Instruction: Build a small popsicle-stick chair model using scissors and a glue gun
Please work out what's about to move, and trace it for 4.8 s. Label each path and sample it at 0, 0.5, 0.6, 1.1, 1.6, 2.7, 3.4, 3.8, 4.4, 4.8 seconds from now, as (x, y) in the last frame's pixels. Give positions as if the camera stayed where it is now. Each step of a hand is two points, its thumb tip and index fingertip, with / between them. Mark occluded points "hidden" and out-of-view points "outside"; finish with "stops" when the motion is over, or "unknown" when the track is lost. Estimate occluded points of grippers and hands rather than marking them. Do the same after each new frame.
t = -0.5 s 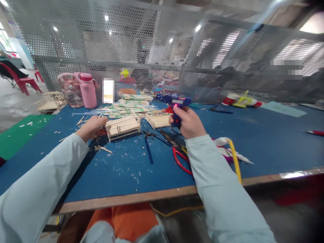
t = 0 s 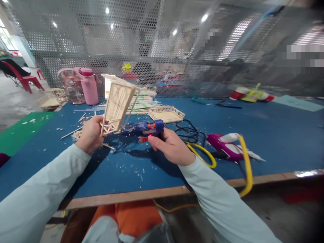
blue glue gun: (147, 129) (145, 130) (144, 130) (144, 129) (146, 129) (153, 128) (155, 126) (152, 125) stops
wooden stick chair model: (119, 106) (120, 104) (120, 104) (122, 103) (124, 104) (123, 124) (118, 121) stops
short wooden stick: hidden hidden hidden hidden hidden (98, 113) (89, 106) stops
right hand: (147, 137)/(149, 141) (146, 137)/(145, 141) (145, 138)/(144, 141) (145, 137)/(145, 140) (146, 137)/(145, 138) (152, 133)/(149, 129) (153, 132)/(152, 125) (150, 132)/(150, 122) stops

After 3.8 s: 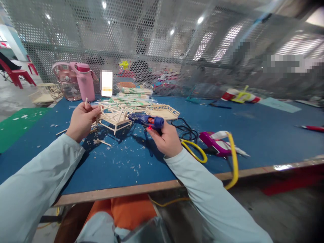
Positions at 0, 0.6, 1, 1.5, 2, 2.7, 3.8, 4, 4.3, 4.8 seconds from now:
blue glue gun: (149, 121) (148, 121) (148, 121) (148, 120) (145, 124) (140, 122) (144, 121) (175, 105) (167, 113) (170, 120)
wooden stick chair model: (115, 117) (116, 118) (116, 117) (115, 117) (119, 120) (120, 121) (121, 120) (124, 122) (125, 118) (121, 115)
short wooden stick: (86, 101) (86, 101) (86, 101) (86, 101) (93, 107) (95, 109) (94, 110) (97, 109) (100, 105) (115, 123)
left hand: (103, 109)/(89, 109) (103, 109)/(89, 109) (104, 109)/(89, 109) (103, 109)/(89, 109) (107, 116)/(94, 114) (109, 113)/(98, 115) (109, 113)/(99, 117) (112, 115)/(101, 115) (107, 107)/(104, 109) (118, 127)/(112, 136)
right hand: (147, 128)/(147, 119) (146, 128)/(146, 119) (146, 128)/(146, 119) (146, 127)/(145, 118) (144, 131)/(142, 124) (140, 128)/(142, 133) (146, 125)/(147, 130) (170, 109)/(168, 112) (171, 117)/(169, 113) (116, 122)/(117, 123)

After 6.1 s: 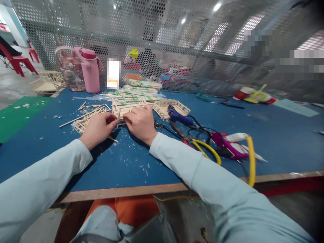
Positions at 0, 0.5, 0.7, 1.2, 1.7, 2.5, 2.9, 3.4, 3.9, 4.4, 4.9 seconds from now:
wooden stick chair model: (129, 111) (129, 111) (129, 111) (129, 111) (132, 111) (143, 104) (137, 106) stops
left hand: (118, 121)/(118, 122) (120, 119)/(117, 123) (120, 120)/(116, 123) (120, 118)/(115, 123) (113, 108)/(112, 101) (130, 117)/(129, 119) (129, 123)/(125, 125) (131, 125)/(126, 126) (130, 123)/(126, 123) (130, 122)/(126, 122) (129, 127)/(123, 110)
right hand: (124, 116)/(125, 119) (123, 116)/(124, 118) (123, 116)/(124, 118) (124, 116)/(123, 118) (151, 111)/(155, 101) (154, 97)/(159, 86) (148, 99)/(148, 88) (146, 100)/(145, 87) stops

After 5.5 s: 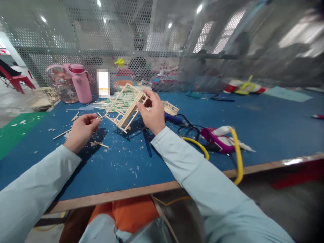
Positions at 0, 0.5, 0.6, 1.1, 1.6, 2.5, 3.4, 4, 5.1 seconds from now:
wooden stick chair model: (126, 108) (132, 108) (132, 107) (119, 109) (120, 117) (117, 117) stops
left hand: (103, 119)/(99, 118) (116, 127)/(106, 138) (118, 126)/(109, 137) (112, 125)/(110, 129) (106, 133)/(107, 126) (96, 115)/(93, 124) (99, 122)/(101, 122) unknown
right hand: (138, 103)/(140, 90) (145, 100)/(145, 96) (145, 100)/(146, 96) (134, 113)/(136, 107) (139, 123)/(138, 118) (141, 115)/(139, 109) (140, 115)/(137, 108) (140, 113)/(138, 106) (141, 112)/(139, 105)

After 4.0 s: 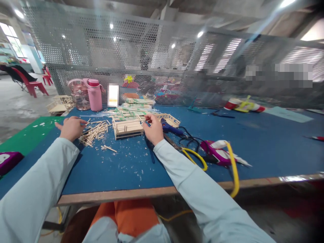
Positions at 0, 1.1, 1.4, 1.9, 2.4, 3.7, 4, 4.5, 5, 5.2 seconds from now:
short wooden stick: hidden hidden (99, 126) (123, 132) (124, 134) (119, 127) stops
right hand: (145, 123)/(144, 117) (146, 122)/(145, 116) (144, 122)/(143, 115) (122, 135)/(122, 139) (122, 137)/(121, 139) (120, 130)/(118, 131) (120, 127)/(118, 128) (120, 126)/(119, 129) stops

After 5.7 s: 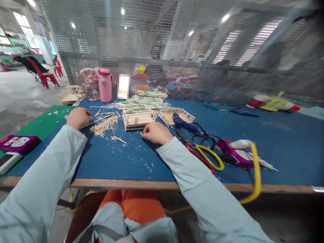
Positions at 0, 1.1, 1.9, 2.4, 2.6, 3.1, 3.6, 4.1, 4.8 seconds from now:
short wooden stick: hidden hidden hidden (118, 126) (129, 125) (131, 125) (129, 124) (130, 123) (135, 124)
medium-length wooden stick: (120, 140) (126, 135) (129, 140) stops
left hand: (93, 117)/(92, 117) (117, 126)/(113, 131) (104, 118)/(103, 122) (122, 118)/(116, 119) (131, 125)/(126, 126) (126, 114)/(128, 105) (129, 115)/(129, 107) (120, 112)/(119, 112) (131, 124)/(131, 121)
right hand: (142, 135)/(143, 137) (129, 136)/(131, 134) (126, 134)/(129, 136) (125, 130)/(126, 134) (126, 130)/(128, 136) (131, 128)/(130, 127) (130, 128)/(129, 128) (129, 129)/(128, 128) (137, 126)/(135, 128)

